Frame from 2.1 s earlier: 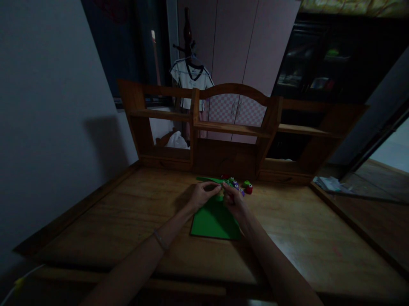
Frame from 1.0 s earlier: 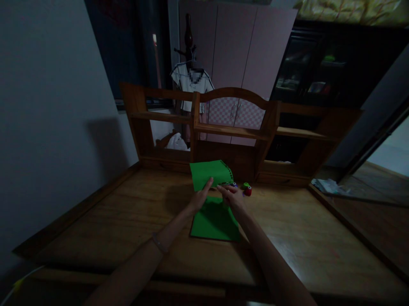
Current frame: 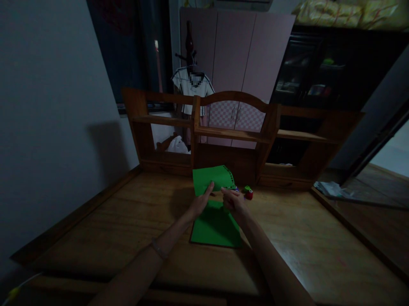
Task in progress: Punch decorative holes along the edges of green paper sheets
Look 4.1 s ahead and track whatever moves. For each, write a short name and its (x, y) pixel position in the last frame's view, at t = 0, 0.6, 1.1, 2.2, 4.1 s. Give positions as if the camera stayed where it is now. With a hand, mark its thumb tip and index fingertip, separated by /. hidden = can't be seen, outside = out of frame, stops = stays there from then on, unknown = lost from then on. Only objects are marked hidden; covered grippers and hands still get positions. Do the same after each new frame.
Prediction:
green paper sheet with punched edge: (213, 178) (212, 178) (212, 178) (199, 170) (216, 172)
left hand: (214, 192)/(214, 185) (213, 191)/(213, 185) (212, 190)/(213, 185) (203, 180)/(208, 190) unknown
right hand: (224, 190)/(229, 199) (227, 187)/(233, 197) (227, 188)/(231, 197) (228, 191)/(230, 183) (224, 191)/(224, 194)

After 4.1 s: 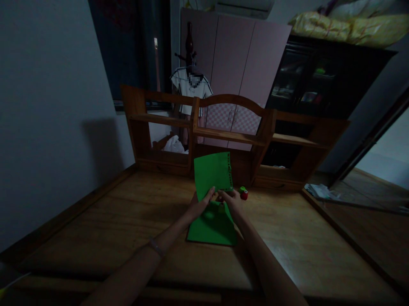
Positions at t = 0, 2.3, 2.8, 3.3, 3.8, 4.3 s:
green paper sheet with punched edge: (213, 173) (213, 174) (212, 173) (211, 172) (207, 170) (204, 171)
right hand: (221, 191)/(220, 194) (220, 192)/(219, 193) (219, 191)/(218, 193) (219, 192)/(217, 193) (227, 187)/(224, 187) (243, 185)/(241, 187)

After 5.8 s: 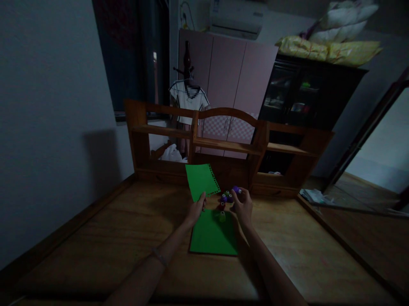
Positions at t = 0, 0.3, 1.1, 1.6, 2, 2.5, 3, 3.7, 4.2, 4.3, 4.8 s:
green paper sheet with punched edge: (202, 180) (206, 180) (216, 180) (206, 174) (210, 175) (212, 177) (217, 179) (219, 179) stops
purple craft punch: (236, 190) (228, 197) (229, 195) (234, 194) (221, 198) (217, 200) stops
left hand: (205, 192)/(206, 204) (206, 194)/(208, 205) (212, 197)/(212, 205) (206, 193)/(207, 200) (207, 194)/(209, 202) (210, 195)/(212, 195) stops
right hand: (234, 192)/(237, 189) (228, 195)/(231, 190) (227, 196)/(225, 193) (231, 196)/(231, 191) (219, 203)/(220, 198) (215, 205)/(215, 200) (215, 206)/(215, 203) stops

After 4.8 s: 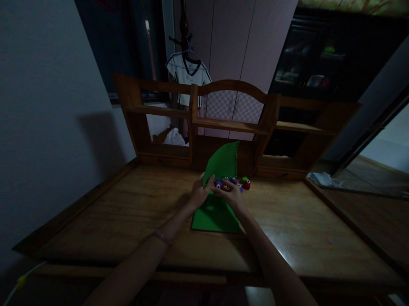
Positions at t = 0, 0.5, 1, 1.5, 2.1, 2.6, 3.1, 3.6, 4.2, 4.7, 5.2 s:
green paper sheet with punched edge: (222, 162) (223, 162) (217, 160) (214, 159) (214, 160) (215, 161) (216, 161) (220, 163) stops
left hand: (213, 178)/(214, 177) (214, 178)/(215, 176) (213, 178)/(214, 179) (213, 178)/(215, 179) (215, 180)/(214, 181) (216, 181)/(216, 178) (215, 181)/(216, 178) (214, 180)/(217, 181) (216, 181)/(218, 183) (217, 182)/(219, 185) (216, 183)/(216, 191)
right hand: (215, 190)/(217, 186) (215, 190)/(219, 188) (219, 185)/(219, 184) stops

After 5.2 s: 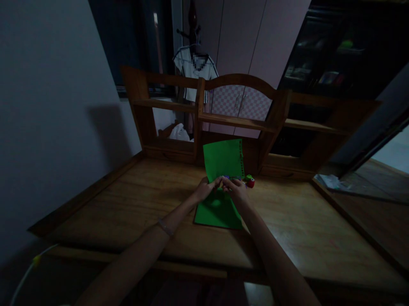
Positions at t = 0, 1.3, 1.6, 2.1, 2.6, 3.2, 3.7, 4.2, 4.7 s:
green paper sheet with punched edge: (224, 160) (226, 160) (225, 160) (224, 159) (226, 159) (231, 164) (231, 166) stops
left hand: (221, 178)/(219, 187) (222, 179)/(223, 186) (221, 179)/(222, 185) (220, 178)/(218, 187) (218, 175)/(217, 186) (220, 177)/(220, 182) (220, 177)/(220, 184) (218, 180)/(222, 177) (220, 178)/(219, 184)

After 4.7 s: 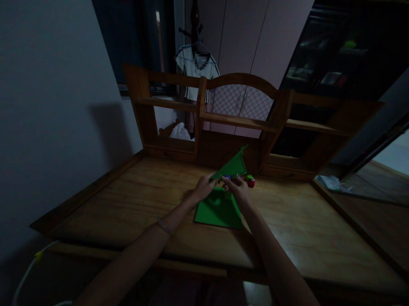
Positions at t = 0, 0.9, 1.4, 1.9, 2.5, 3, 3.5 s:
green paper sheet with punched edge: (233, 167) (231, 163) (230, 162) (230, 161) (225, 158) (209, 154) (209, 154)
purple craft punch: (227, 178) (229, 179) (229, 179) (227, 178) (226, 179) (235, 177) (235, 178)
left hand: (220, 178)/(220, 183) (221, 178)/(219, 187) (221, 178)/(220, 186) (219, 176)/(218, 184) (216, 173)/(215, 181) (211, 169)/(211, 175) (211, 169)/(211, 176)
right hand: (226, 180)/(227, 182) (227, 180)/(229, 182) (227, 180)/(229, 181) (225, 180)/(226, 183) (227, 178)/(224, 181) (239, 174)/(231, 175) (236, 175)/(229, 177)

